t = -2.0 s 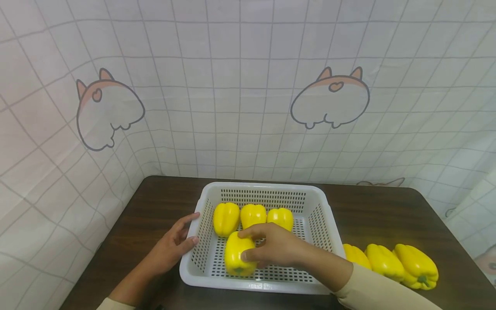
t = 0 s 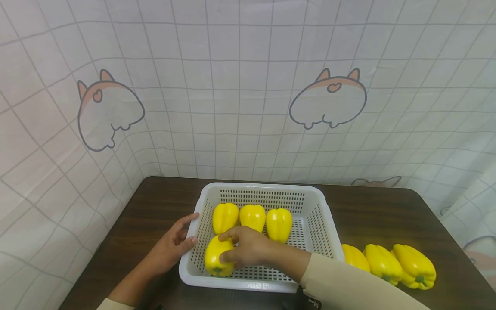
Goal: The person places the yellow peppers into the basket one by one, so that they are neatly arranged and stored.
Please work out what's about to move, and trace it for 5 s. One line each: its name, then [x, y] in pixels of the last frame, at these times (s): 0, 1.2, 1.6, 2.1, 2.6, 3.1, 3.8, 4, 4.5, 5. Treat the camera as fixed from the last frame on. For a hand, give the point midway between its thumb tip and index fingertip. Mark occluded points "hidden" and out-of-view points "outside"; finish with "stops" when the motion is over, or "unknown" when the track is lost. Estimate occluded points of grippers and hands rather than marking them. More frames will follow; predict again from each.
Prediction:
right hand: [220, 247] [219, 247] [226, 243] [246, 245] [270, 246] [287, 243] [312, 240] [323, 236] [350, 235] [372, 233]

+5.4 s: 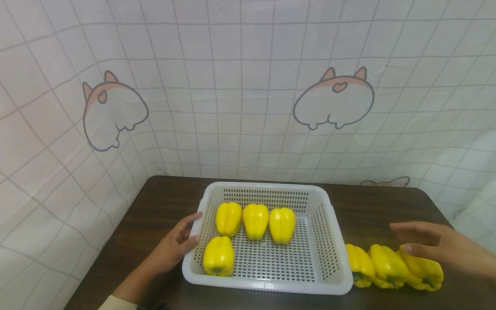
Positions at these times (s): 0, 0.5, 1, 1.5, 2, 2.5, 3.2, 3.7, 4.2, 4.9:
yellow bell pepper: [422, 270] [422, 270] [422, 270] [422, 270] [422, 270] [419, 270] [424, 269] [425, 260] [428, 249] [410, 241]
right hand: [391, 231] [404, 235] [411, 242] [412, 246] [412, 253] [413, 253] [417, 253] [422, 245] [427, 234] [412, 227]

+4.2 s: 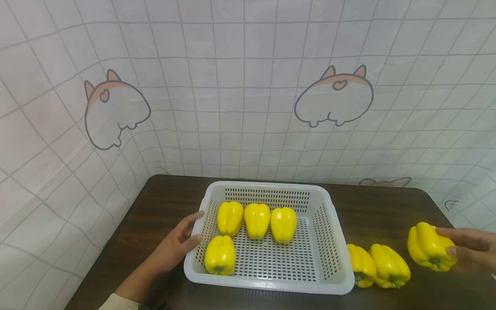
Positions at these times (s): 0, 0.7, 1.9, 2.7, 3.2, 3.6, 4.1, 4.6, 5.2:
yellow bell pepper: [432, 247] [412, 237] [375, 231] [351, 234] [336, 236] [324, 238] [312, 241] [300, 242] [289, 245]
right hand: [430, 234] [414, 227] [380, 221] [355, 223] [339, 226] [328, 229] [314, 231] [302, 233] [289, 235]

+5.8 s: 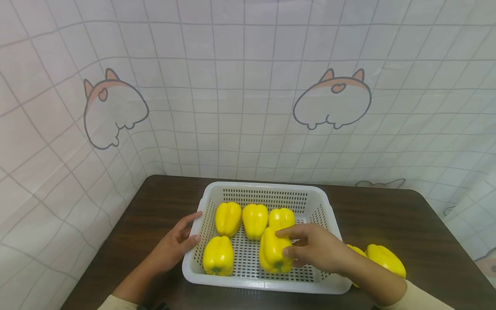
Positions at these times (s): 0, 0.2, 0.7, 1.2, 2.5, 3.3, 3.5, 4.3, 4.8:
yellow bell pepper: [276, 251] [272, 252] [264, 256] [256, 258] [251, 258] stops
right hand: [277, 241] [273, 243] [263, 246] [256, 249] [251, 250] [263, 244] [269, 245] [302, 237] [319, 232]

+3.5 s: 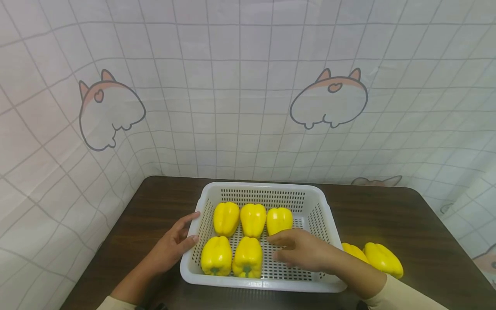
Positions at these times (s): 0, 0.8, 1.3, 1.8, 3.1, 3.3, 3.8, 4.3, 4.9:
right hand: [268, 245] [300, 236] [317, 231] [336, 227] [375, 238] [378, 241] [381, 249] [382, 251] [387, 250]

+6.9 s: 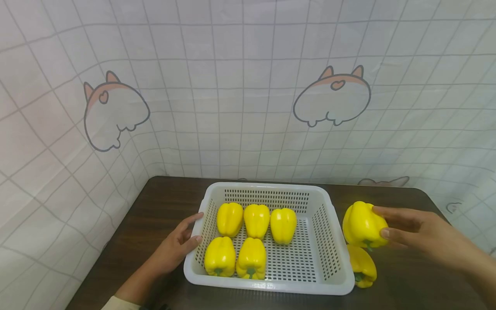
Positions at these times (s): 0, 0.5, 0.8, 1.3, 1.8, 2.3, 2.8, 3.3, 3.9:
yellow bell pepper: [365, 225] [348, 227] [338, 230] [324, 236] [313, 241] [303, 247] [294, 253] [287, 257] [283, 259]
right hand: [371, 216] [353, 219] [342, 222] [328, 227] [317, 232] [306, 237] [296, 242] [289, 245] [284, 249]

